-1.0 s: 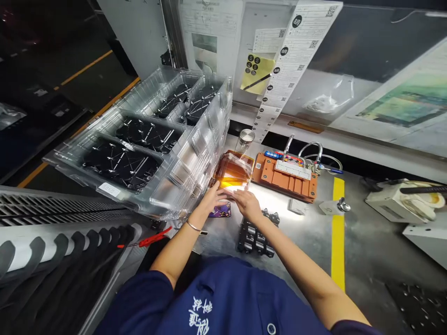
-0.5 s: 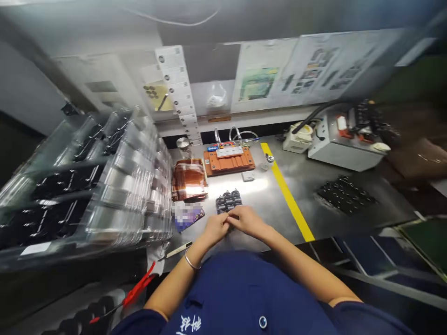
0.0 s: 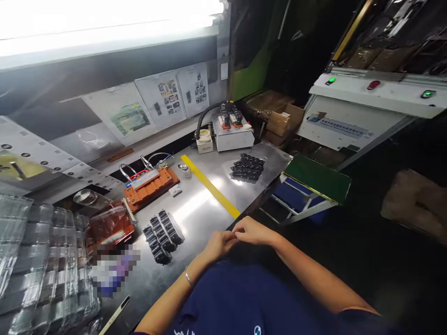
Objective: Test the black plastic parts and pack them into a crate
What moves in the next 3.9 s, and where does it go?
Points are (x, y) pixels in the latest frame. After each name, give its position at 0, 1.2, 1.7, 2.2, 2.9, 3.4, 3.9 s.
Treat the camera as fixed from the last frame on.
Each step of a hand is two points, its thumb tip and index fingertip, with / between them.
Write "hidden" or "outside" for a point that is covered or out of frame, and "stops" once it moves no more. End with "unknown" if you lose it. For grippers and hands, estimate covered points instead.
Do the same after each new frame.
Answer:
amber film strip: hidden hidden hidden hidden (170, 184) (152, 182) (146, 177)
right hand: (238, 235)/(233, 240) (357, 246)/(351, 254) (353, 246)/(347, 253) (282, 234)/(278, 235) (185, 193)/(185, 195) (168, 184)/(169, 188) (162, 173)/(168, 175)

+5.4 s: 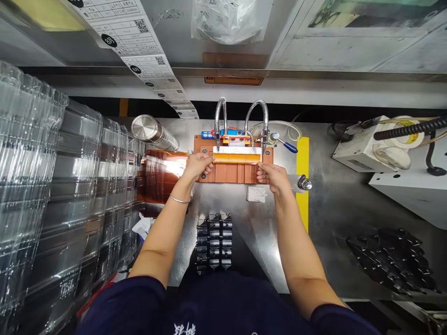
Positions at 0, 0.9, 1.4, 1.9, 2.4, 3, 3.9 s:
black plastic part: (226, 242) (232, 177) (239, 160) (237, 157) (235, 173) (208, 272) hidden
blue-handled lever: (291, 148) (291, 148) (292, 145) (294, 137) (298, 141) (298, 141) hidden
left hand: (213, 157)/(211, 161) (229, 193)/(228, 185) (226, 170)/(227, 164) (226, 170)/(227, 163) (221, 176)/(209, 168) outside unknown
right hand: (257, 161)/(260, 167) (241, 191)/(236, 181) (288, 146)/(286, 142) (294, 142)/(289, 138) (252, 186)/(261, 168) outside unknown

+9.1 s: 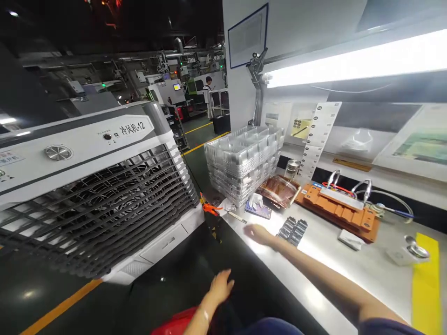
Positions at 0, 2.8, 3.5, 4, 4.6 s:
clear plastic compartment tray: hidden (225, 64) (241, 141) (247, 141) (247, 141)
left hand: (234, 279)/(234, 270) (251, 184)/(249, 170) (235, 153)/(236, 150) (270, 196)/(271, 198) (266, 186)/(266, 191)
right hand: (246, 231)/(248, 237) (236, 90)/(234, 98) (264, 160)/(263, 156) (281, 199)/(280, 202) (282, 200)/(280, 201)

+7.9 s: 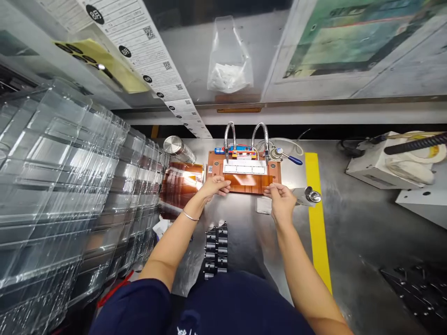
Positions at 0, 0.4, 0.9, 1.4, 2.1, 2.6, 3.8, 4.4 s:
black plastic part: (222, 248) (222, 248) (222, 248) (222, 248) (222, 248) (222, 248) (248, 171) (244, 171)
amber film strip: (247, 184) (245, 172) (246, 170) (246, 170) (247, 170) (245, 170) hidden hidden
left hand: (232, 181)/(225, 184) (228, 171)/(221, 176) (228, 170)/(218, 173) (227, 170)/(219, 172) (228, 170)/(219, 172) (229, 172)/(222, 173) (234, 180)/(235, 174) (230, 178)/(220, 170)
right hand: (270, 185)/(271, 185) (265, 176)/(266, 179) (265, 176)/(266, 177) (265, 174)/(266, 177) (265, 174)/(267, 177) (262, 173)/(267, 179) (275, 174)/(280, 163) (260, 180)/(266, 169)

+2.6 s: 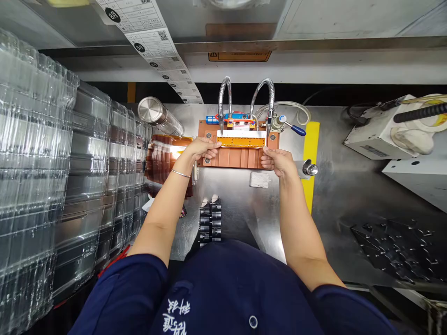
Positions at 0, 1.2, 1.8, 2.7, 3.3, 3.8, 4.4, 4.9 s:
black plastic part: (216, 220) (245, 143) (240, 143) outside outside outside stops
amber film strip: hidden hidden hidden hidden hidden (165, 193) (154, 199) (162, 213)
blue-handled lever: (298, 130) (296, 132) (300, 121) stops
left hand: (224, 145)/(216, 147) (229, 155)/(230, 147) (225, 152)/(213, 143) unknown
right hand: (261, 145)/(266, 152) (275, 146)/(282, 134) (259, 154)/(265, 140) (192, 221)/(192, 207) (170, 196)/(169, 186) (169, 193)/(173, 190) (152, 216)/(155, 209) (152, 233)/(167, 224)

